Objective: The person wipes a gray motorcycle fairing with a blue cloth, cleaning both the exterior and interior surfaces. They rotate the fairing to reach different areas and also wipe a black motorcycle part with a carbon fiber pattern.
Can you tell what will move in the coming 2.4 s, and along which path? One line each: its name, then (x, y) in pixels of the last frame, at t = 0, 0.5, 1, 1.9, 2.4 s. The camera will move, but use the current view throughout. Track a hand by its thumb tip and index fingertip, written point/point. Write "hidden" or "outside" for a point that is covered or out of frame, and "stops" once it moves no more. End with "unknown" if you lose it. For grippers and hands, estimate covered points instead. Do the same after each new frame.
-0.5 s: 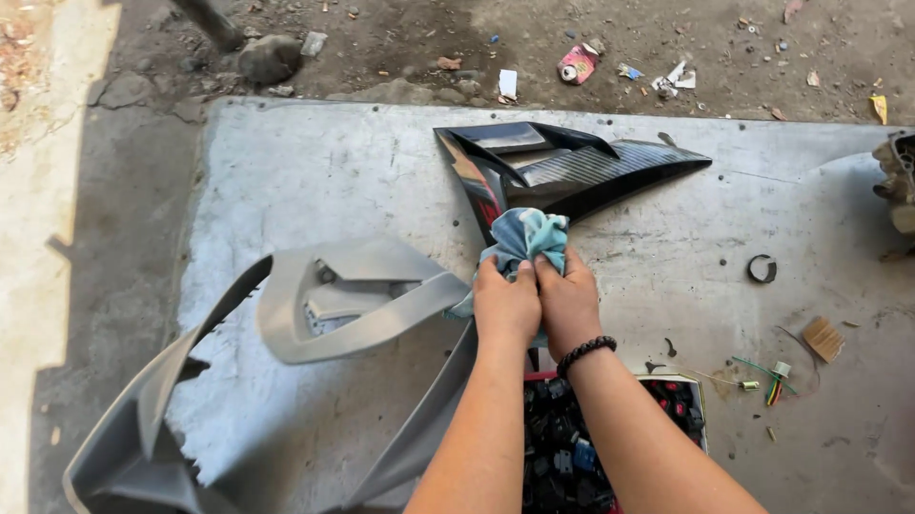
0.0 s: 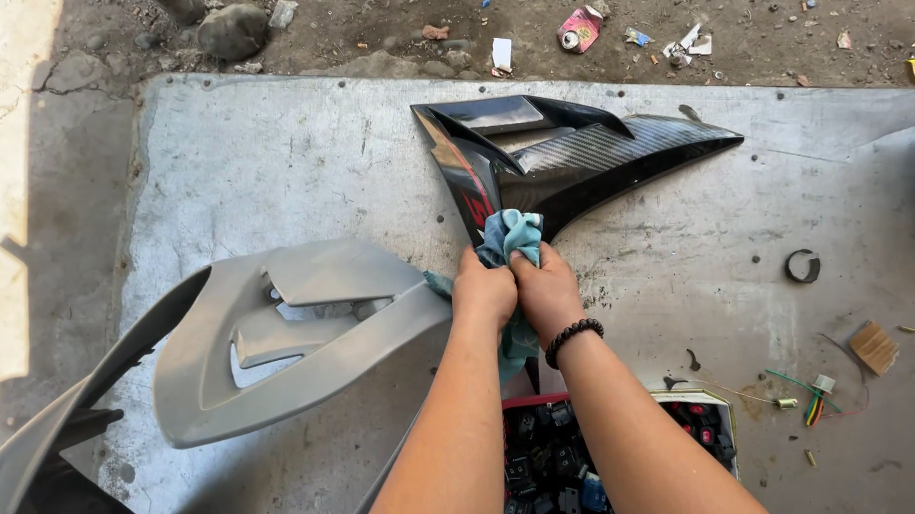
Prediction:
blue cloth: (510, 246) (517, 267) (545, 348) outside outside
black carbon-pattern motorcycle panel: (550, 160) (551, 158) (591, 244) outside outside
left hand: (512, 267)/(474, 249) (491, 275)/(495, 266) (500, 352)/(506, 337) outside outside
right hand: (511, 256)/(513, 247) (517, 290)/(512, 262) (560, 377)/(538, 340) outside outside

